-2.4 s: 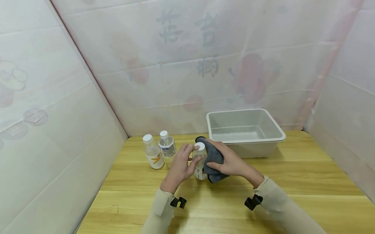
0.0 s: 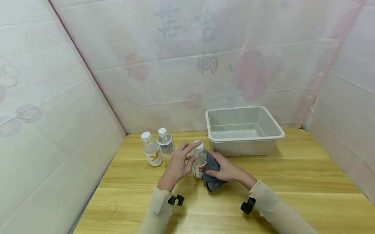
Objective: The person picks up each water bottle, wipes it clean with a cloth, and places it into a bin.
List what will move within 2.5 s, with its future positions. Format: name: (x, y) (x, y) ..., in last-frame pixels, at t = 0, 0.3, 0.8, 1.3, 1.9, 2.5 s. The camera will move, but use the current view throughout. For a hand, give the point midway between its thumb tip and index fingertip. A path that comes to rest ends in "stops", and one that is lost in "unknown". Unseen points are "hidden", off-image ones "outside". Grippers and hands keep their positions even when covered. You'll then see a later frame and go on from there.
plastic bottle with red and white label: (199, 161) (199, 161) (199, 160) (199, 161) (198, 157) (199, 149)
left hand: (205, 150) (206, 150) (206, 150) (207, 152) (206, 150) (208, 141)
right hand: (211, 161) (211, 163) (211, 165) (212, 165) (217, 162) (238, 150)

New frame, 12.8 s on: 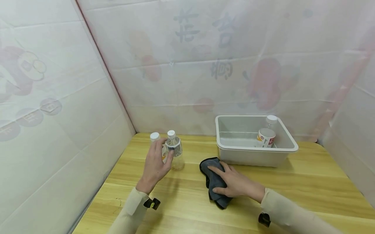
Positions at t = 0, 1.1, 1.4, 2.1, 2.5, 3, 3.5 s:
right hand: (216, 179) (217, 180) (222, 179) (218, 177) (220, 171) (222, 175) (223, 172)

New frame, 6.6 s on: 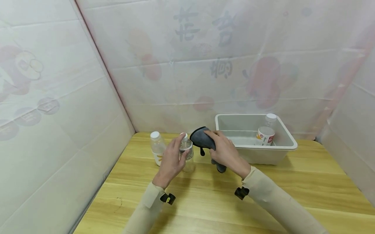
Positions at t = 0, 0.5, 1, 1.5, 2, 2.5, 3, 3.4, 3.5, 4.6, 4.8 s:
dark gray cloth: (207, 144) (209, 143) (209, 143) (209, 143) (209, 147) (209, 148) (208, 149) (208, 149) (208, 149) (208, 151) (209, 152)
clear water bottle with blue label: (187, 153) (192, 152) (196, 152) stops
left hand: (193, 142) (198, 142) (202, 142) (205, 140) stops

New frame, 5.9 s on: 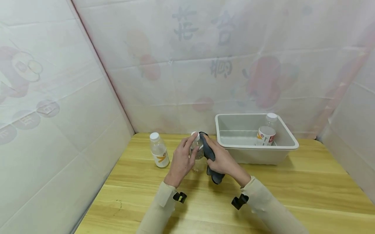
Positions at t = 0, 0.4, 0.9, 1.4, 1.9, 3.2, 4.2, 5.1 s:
dark gray cloth: (209, 155) (210, 158) (210, 162) (210, 167) (211, 170) (216, 157) (217, 150) (215, 152)
right hand: (212, 147) (212, 150) (212, 155) (212, 159) (213, 162) (220, 149) (219, 142) (215, 144)

